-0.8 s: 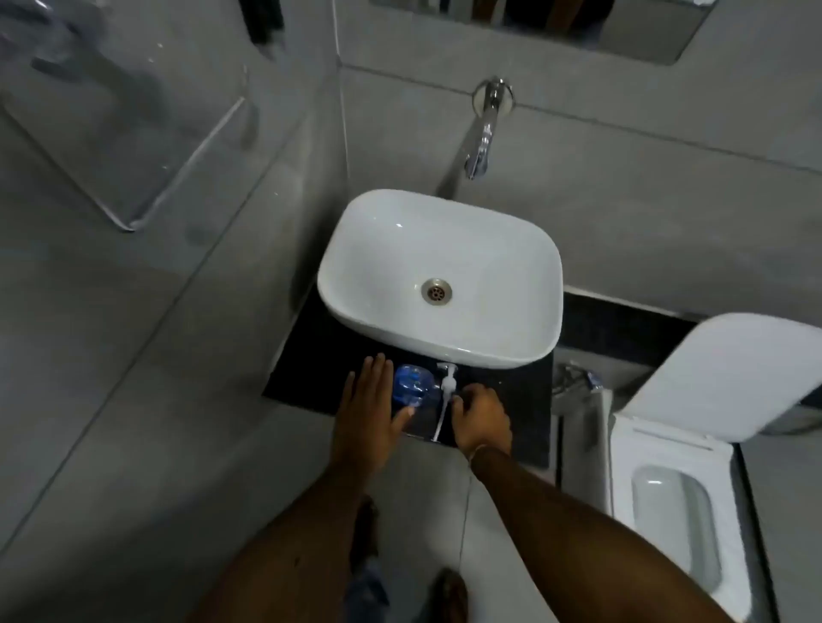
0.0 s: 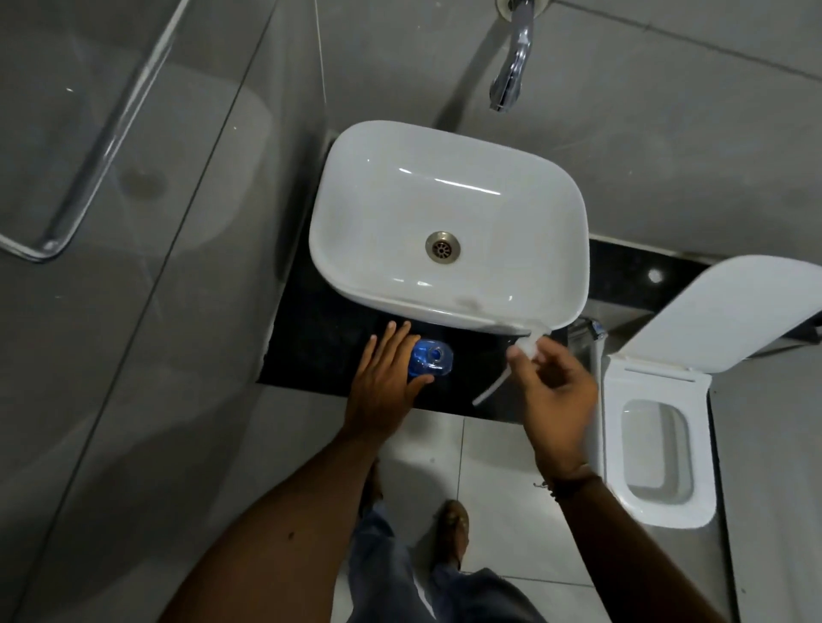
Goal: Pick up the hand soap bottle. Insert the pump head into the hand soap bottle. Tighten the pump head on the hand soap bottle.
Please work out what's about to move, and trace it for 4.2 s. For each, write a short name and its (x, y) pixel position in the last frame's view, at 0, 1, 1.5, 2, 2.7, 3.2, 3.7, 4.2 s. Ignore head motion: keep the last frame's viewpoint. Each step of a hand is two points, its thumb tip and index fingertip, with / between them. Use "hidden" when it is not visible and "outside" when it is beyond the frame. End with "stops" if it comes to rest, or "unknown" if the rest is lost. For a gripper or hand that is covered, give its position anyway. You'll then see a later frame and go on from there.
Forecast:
white pump head with tube: (524, 349) (438, 351) (438, 349) (437, 353) stops
right hand: (514, 355)/(524, 345) (433, 361)/(436, 344) (422, 382)/(447, 361) (423, 380)/(452, 361) (425, 361)/(438, 353) (421, 366)/(448, 359) (420, 360)/(438, 341) (427, 369)/(443, 336)

